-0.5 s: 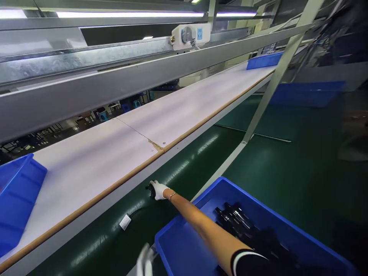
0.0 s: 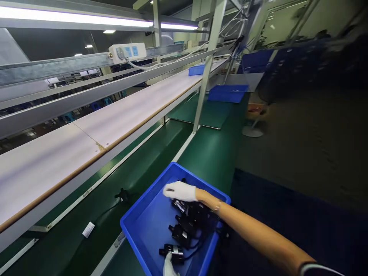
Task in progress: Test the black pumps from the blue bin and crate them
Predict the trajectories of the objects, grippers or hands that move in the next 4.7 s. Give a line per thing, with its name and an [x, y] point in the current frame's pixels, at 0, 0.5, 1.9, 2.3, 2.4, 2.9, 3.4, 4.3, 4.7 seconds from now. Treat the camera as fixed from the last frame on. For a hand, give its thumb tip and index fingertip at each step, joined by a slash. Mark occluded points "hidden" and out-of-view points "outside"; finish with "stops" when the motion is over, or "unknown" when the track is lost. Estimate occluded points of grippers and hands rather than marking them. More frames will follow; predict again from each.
black pump with cable: [173, 251] [164, 249] outside outside outside outside outside outside outside
left hand: [172, 229]/[171, 226] [164, 232]/[165, 230] [270, 275]/outside outside/[251, 242] outside/[247, 244] outside/[236, 239] outside/[233, 235] outside/[230, 233] outside/[231, 227]
right hand: [164, 197]/[164, 196] [215, 253]/[215, 252] unknown

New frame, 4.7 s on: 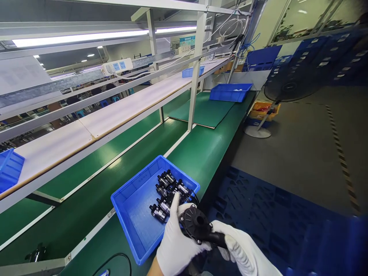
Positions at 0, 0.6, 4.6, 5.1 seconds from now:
black pump with cable: [195, 225] [197, 216] [68, 222] [68, 222]
black pump with cable: [162, 191] [162, 191] [156, 192] [172, 188]
left hand: [209, 243]/[175, 193] [167, 215]/[176, 211] [153, 183]/[157, 184] [166, 180]/[180, 184]
right hand: [221, 232]/[207, 242] [212, 200]/[204, 209] [184, 238]/[189, 248] [199, 236]/[212, 251]

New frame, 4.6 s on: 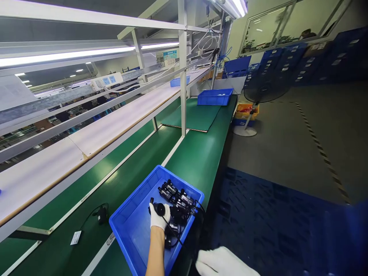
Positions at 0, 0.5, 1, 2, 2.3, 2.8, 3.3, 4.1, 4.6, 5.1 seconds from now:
black pump with cable: [159, 209] [180, 209] [225, 253] [219, 257] [215, 252] [208, 247] [214, 238] [196, 238] [269, 96] [124, 154]
left hand: [154, 199]/[159, 198] [169, 197]/[185, 200] [219, 275]/[213, 225] outside/[203, 219] [223, 268]/[201, 218] [225, 269]/[196, 216] [160, 224]/[172, 214] [179, 220]/[207, 228] [213, 198]/[228, 222] [121, 191]/[122, 191]
right hand: [199, 267]/outside [217, 264]/outside outside [262, 270]/[231, 273] [232, 256]/[219, 256] [232, 261]/[214, 259] [224, 213]/[216, 218] [214, 245]/[210, 208] [243, 135]/[263, 50] [152, 161]/[152, 148]

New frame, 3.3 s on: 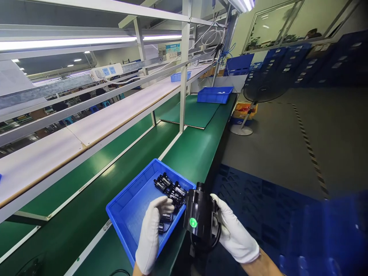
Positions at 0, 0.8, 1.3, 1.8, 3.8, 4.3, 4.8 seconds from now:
black pump with cable: [199, 214] [180, 209] [242, 89] [118, 142] outside stops
black pump with cable: [160, 186] [160, 186] [160, 186] [160, 186] [167, 186] [188, 206] [197, 225]
left hand: [154, 207]/[165, 199] [171, 204]/[196, 211] [203, 187]/[215, 208] [118, 181]/[119, 181] [160, 181]/[172, 184] [193, 218]/[193, 202] [208, 242]/[184, 204]
right hand: [211, 198]/[205, 204] [200, 224]/[200, 194] [225, 121]/[251, 45] [149, 154]/[150, 141] unknown

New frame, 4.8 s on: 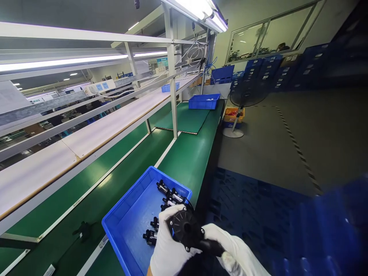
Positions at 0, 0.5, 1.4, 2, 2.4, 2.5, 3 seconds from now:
black pump with cable: [187, 228] [185, 231] [185, 229] [184, 229] [188, 227] [192, 230] [174, 226]
left hand: [201, 246]/[177, 210] [195, 245]/[177, 213] [196, 244]/[177, 213] [196, 242]/[177, 214] [201, 245]/[178, 213] [174, 229]/[173, 215] [174, 236]/[163, 219]
right hand: [224, 256]/[198, 249] [221, 257]/[192, 247] [215, 247]/[194, 245] [211, 241]/[196, 244] [205, 226]/[204, 239] [208, 214]/[202, 219] [189, 203]/[188, 215]

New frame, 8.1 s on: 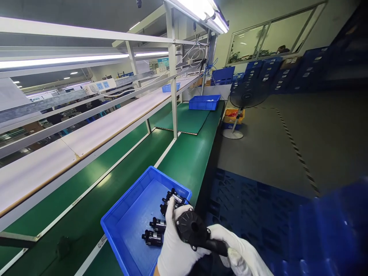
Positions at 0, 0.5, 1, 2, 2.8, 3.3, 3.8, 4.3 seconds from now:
black pump with cable: [193, 229] [193, 226] [193, 223] [172, 225] [179, 226] [139, 204] [122, 196] [114, 191]
left hand: [212, 246]/[170, 198] [205, 246]/[170, 197] [160, 223]/[167, 216] [163, 227]/[180, 220] [168, 213]/[186, 217] [183, 184]/[203, 209] [108, 198]/[109, 201] [122, 210]/[123, 208]

